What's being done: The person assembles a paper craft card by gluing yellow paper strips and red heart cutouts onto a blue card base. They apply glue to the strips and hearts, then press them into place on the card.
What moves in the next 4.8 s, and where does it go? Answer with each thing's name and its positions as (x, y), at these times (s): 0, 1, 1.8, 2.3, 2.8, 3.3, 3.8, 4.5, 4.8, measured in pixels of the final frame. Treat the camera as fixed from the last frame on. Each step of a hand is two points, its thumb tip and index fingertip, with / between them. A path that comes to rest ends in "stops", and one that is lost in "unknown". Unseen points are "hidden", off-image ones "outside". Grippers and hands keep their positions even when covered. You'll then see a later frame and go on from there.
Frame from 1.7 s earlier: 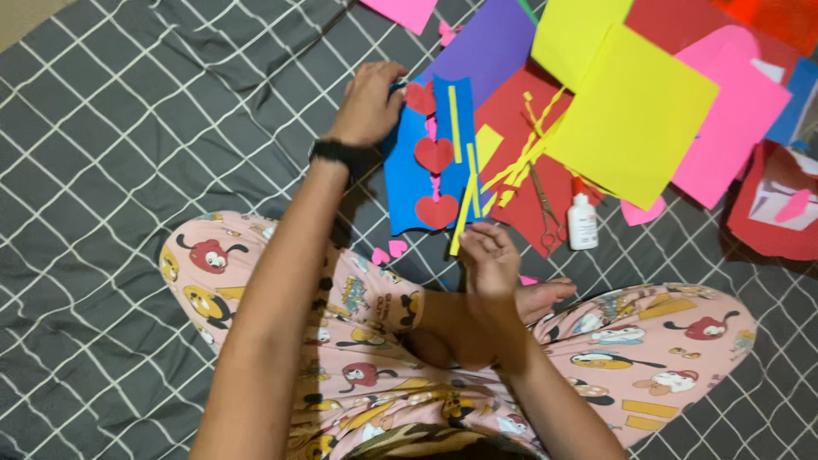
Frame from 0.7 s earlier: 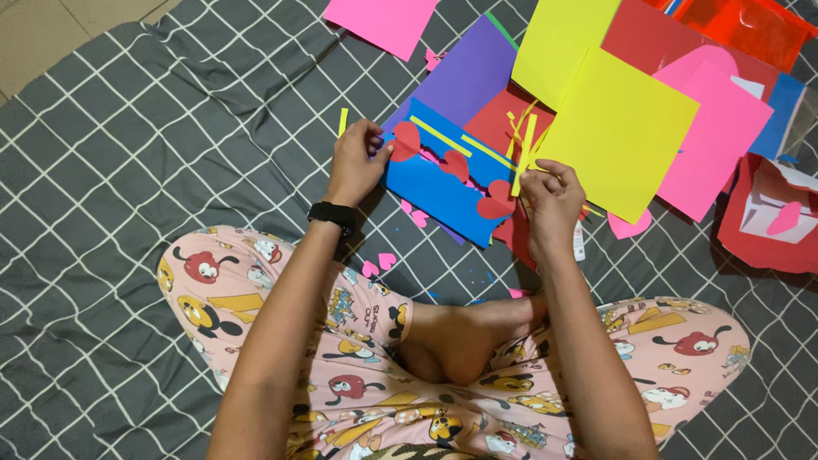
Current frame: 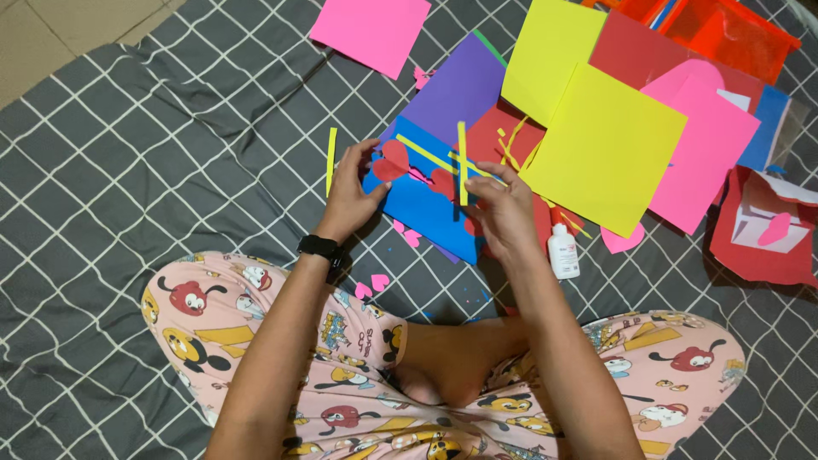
blue card with red hearts: (431, 189) (429, 182) (437, 191) (444, 194) (447, 193) (449, 191) (447, 192) (445, 199) (444, 204)
yellow paper strip: (463, 164) (469, 149) (471, 163) (520, 165) (475, 220) (461, 227) (512, 208) (479, 194) (477, 193)
left hand: (391, 185)/(379, 141) (380, 194)/(384, 154) (384, 200)/(400, 166) (391, 198)/(405, 158) (396, 206)/(417, 181) (389, 200)/(413, 174) (404, 198)/(405, 153) (395, 202)/(394, 141) (392, 207)/(404, 163)
right hand: (471, 183)/(479, 165) (475, 170)/(486, 151) (481, 187)/(489, 167) (522, 190)/(534, 171) (478, 241)/(487, 226) (478, 244)/(475, 233) (518, 230)/(521, 217) (487, 214)/(490, 199) (488, 214)/(490, 200)

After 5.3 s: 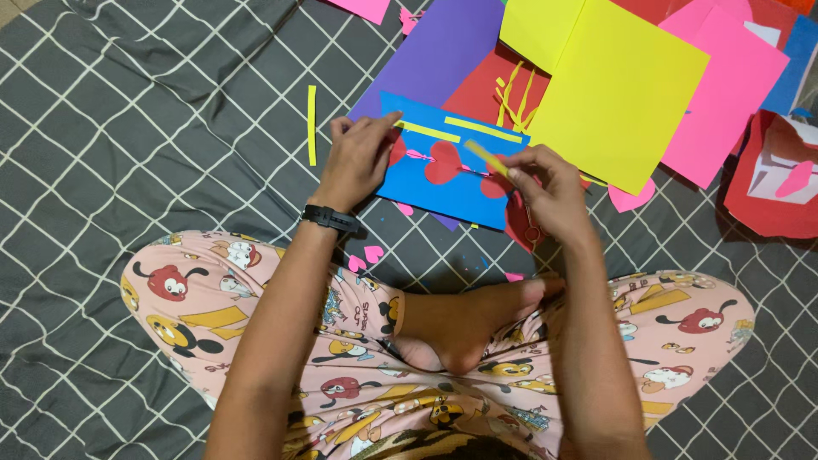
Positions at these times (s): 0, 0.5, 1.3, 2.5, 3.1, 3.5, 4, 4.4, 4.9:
yellow paper strip: (492, 161) (455, 203) (455, 203) (445, 212) (452, 217) (454, 206) stops
left hand: (392, 144)/(399, 112) (424, 195)/(439, 167) (427, 194)/(439, 155) (445, 244)/(418, 238) (445, 253)/(450, 209) (458, 250)/(448, 199) (459, 249)/(458, 203) (458, 250)/(456, 206) (462, 250)/(467, 210)
right hand: (511, 172)/(506, 162) (483, 206)/(483, 198) (481, 212)/(492, 208) (460, 237)/(455, 219) (483, 235)/(467, 213) (494, 233)/(491, 220) (479, 237)/(480, 219) (498, 236)/(493, 221) (502, 236)/(494, 216)

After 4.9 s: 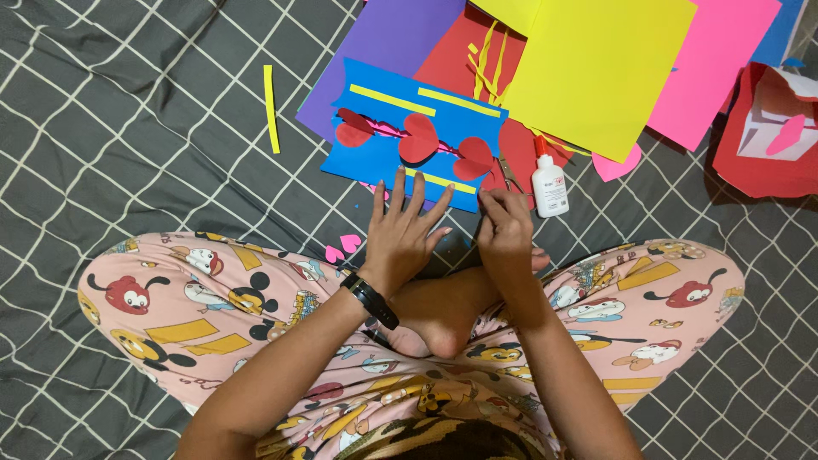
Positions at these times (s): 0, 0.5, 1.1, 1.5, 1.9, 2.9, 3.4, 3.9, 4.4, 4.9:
yellow paper strip: (440, 180) (439, 181) (443, 180) (437, 191) (437, 200) (446, 215) (450, 218) (443, 216) (452, 225) (458, 232)
white glue bottle with red cap: (548, 185) (548, 185) (548, 185) (552, 182) (581, 191) (605, 259) (532, 266) (622, 248) (584, 185) (583, 195)
left hand: (449, 229)/(452, 186) (451, 229)/(458, 188) (432, 207)/(416, 204) (441, 198)/(449, 182) (431, 210)/(433, 201) (452, 232)/(437, 177) (452, 235)/(435, 168) (449, 232)/(419, 160) (457, 240)/(417, 151) (463, 251)/(420, 154)
right hand: (491, 211)/(482, 190) (481, 214)/(472, 192) (540, 190)/(549, 188) (534, 191)/(565, 175) (562, 203)/(578, 179) (600, 255)/(646, 240) (515, 261)/(557, 242) (593, 240)/(663, 238) (567, 197)/(570, 158) (514, 212)/(460, 199)

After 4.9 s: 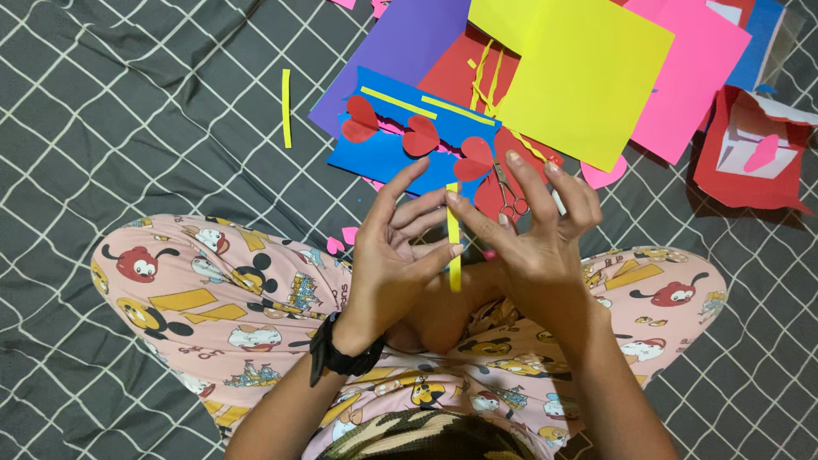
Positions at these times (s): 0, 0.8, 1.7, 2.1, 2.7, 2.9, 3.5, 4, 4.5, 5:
yellow paper strip: (454, 235) (432, 214) (428, 190) (429, 194) (415, 195) (412, 187) (437, 208) (424, 205) (433, 221) (441, 233)
white glue bottle with red cap: (561, 201) (561, 201) (537, 240) (489, 235) (510, 250) (579, 204) (547, 224) stops
left hand: (458, 250)/(421, 163) (417, 192)/(386, 151) (394, 177)/(397, 173) (400, 182)/(398, 176) (377, 174)/(377, 168) (377, 169)/(376, 166) (411, 176)/(411, 175) (391, 171)/(398, 173) (399, 189)/(406, 189) (399, 209)/(403, 194)
right hand: (505, 218)/(456, 202) (511, 251)/(481, 247) (535, 251)/(571, 228) (484, 248)/(491, 226) (516, 267)/(518, 254) (574, 204)/(606, 193) (490, 216)/(442, 207) (495, 255)/(458, 253) (475, 284)/(462, 274) (488, 257)/(490, 249)

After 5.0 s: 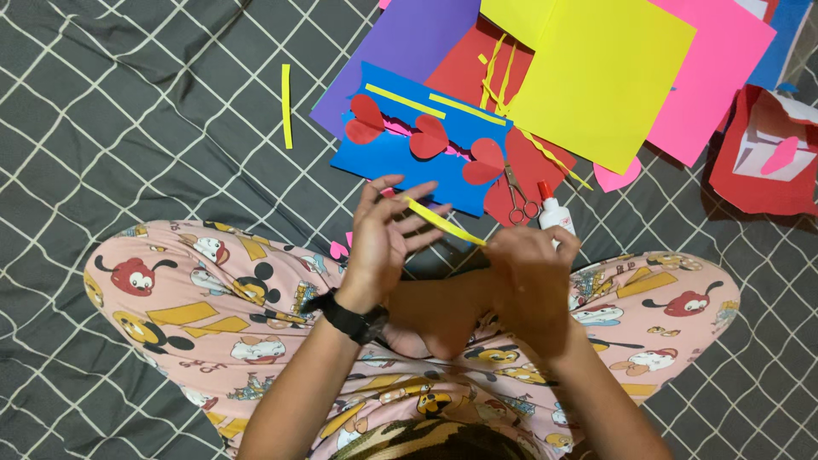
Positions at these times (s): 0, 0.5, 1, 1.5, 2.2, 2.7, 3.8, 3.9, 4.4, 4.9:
yellow paper strip: (442, 222) (466, 214) (449, 190) stops
left hand: (398, 197)/(402, 181) (407, 205)/(430, 200) (412, 180)/(413, 178) (413, 174)/(410, 169) (411, 173)/(409, 171) (409, 175)/(406, 170) stops
right hand: (492, 249)/(494, 242) (519, 227)/(548, 195) (490, 201)/(509, 182) (485, 194)/(501, 180) (479, 198)/(502, 184) (478, 200)/(501, 184) (477, 198)/(501, 185) (477, 198)/(501, 185) (494, 196)/(506, 191) (476, 196)/(501, 191)

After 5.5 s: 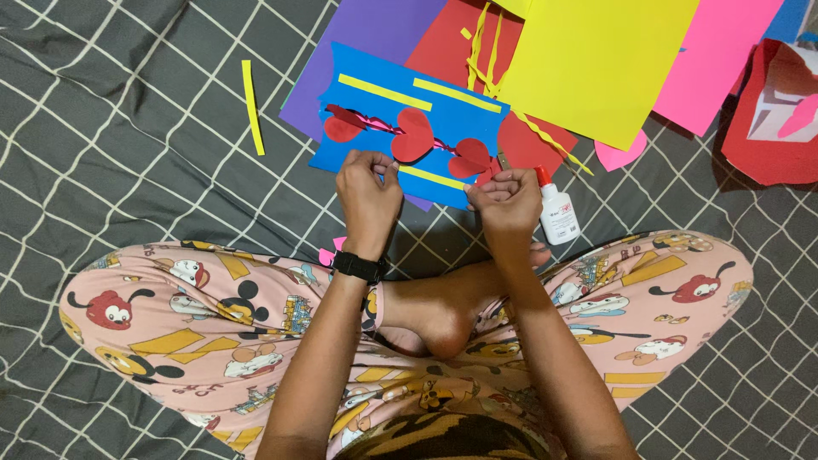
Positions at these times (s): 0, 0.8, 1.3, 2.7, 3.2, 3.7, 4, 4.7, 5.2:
yellow paper strip: (433, 178) (431, 177) (429, 184) (415, 274) (415, 274) (415, 274) (415, 274) (415, 274) hidden
yellow paper strip: (251, 107) (251, 107) (251, 107) (251, 69) (344, 126) (416, 201) (418, 203) (418, 211) (414, 204)
white glue bottle with red cap: (557, 213) (557, 213) (557, 213) (588, 171) (520, 184) (541, 240) (542, 259) (543, 262) (516, 279)
left hand: (391, 165)/(388, 167) (387, 159)/(377, 156) (396, 160)/(368, 154) (243, 71)/(226, 65) (345, 115)/(344, 96) (423, 180)/(416, 124) (430, 189)/(419, 129) (419, 197)/(426, 138) (407, 198)/(415, 128)
right hand: (468, 185)/(497, 177) (469, 183)/(497, 175) (471, 182)/(498, 174) (575, 176)/(615, 153) (517, 185)/(551, 155) (524, 222)/(582, 198) (520, 234)/(579, 212) (522, 236)/(577, 211) (501, 247)/(557, 227)

